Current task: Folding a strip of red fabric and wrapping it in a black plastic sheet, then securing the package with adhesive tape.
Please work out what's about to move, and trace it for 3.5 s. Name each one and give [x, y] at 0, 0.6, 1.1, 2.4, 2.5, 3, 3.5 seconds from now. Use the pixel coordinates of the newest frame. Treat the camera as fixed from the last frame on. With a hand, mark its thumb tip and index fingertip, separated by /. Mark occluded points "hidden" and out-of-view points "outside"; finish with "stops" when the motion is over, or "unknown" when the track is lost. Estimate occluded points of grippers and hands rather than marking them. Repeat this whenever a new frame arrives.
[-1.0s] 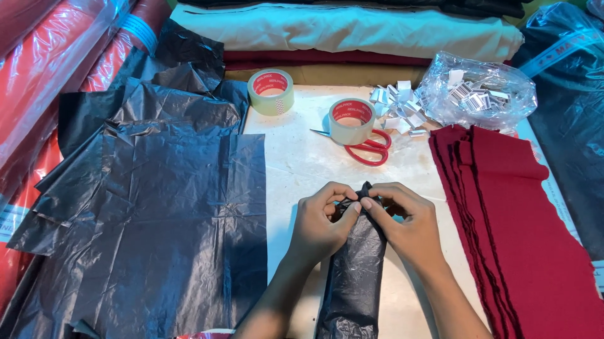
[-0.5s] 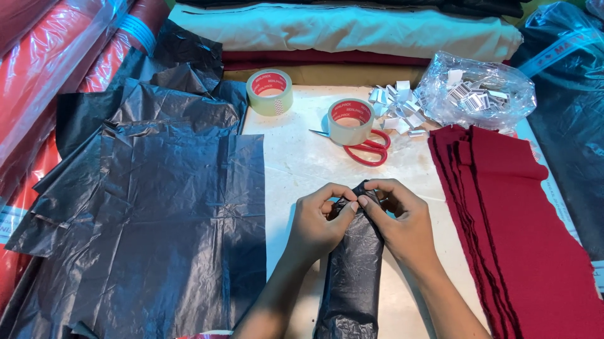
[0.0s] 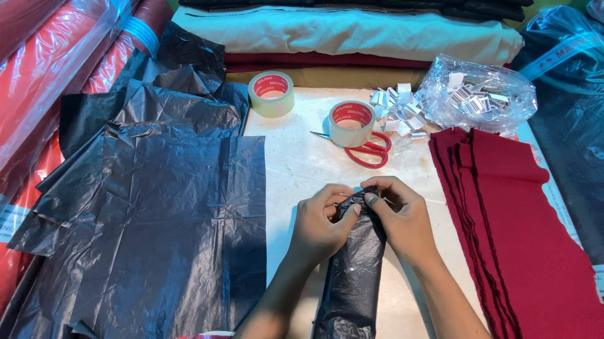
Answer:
left hand: [354, 204]/[353, 194] [351, 199]/[352, 199] [342, 197]/[353, 190] [338, 204]/[344, 200] [341, 204]/[346, 204] [342, 221]/[349, 208] [345, 238]/[352, 212]
right hand: [366, 196]/[362, 183] [364, 195]/[365, 183] [371, 199]/[368, 196] [367, 207]/[357, 205] [363, 216]/[355, 205] [362, 227]/[356, 210] [363, 230]/[358, 218]

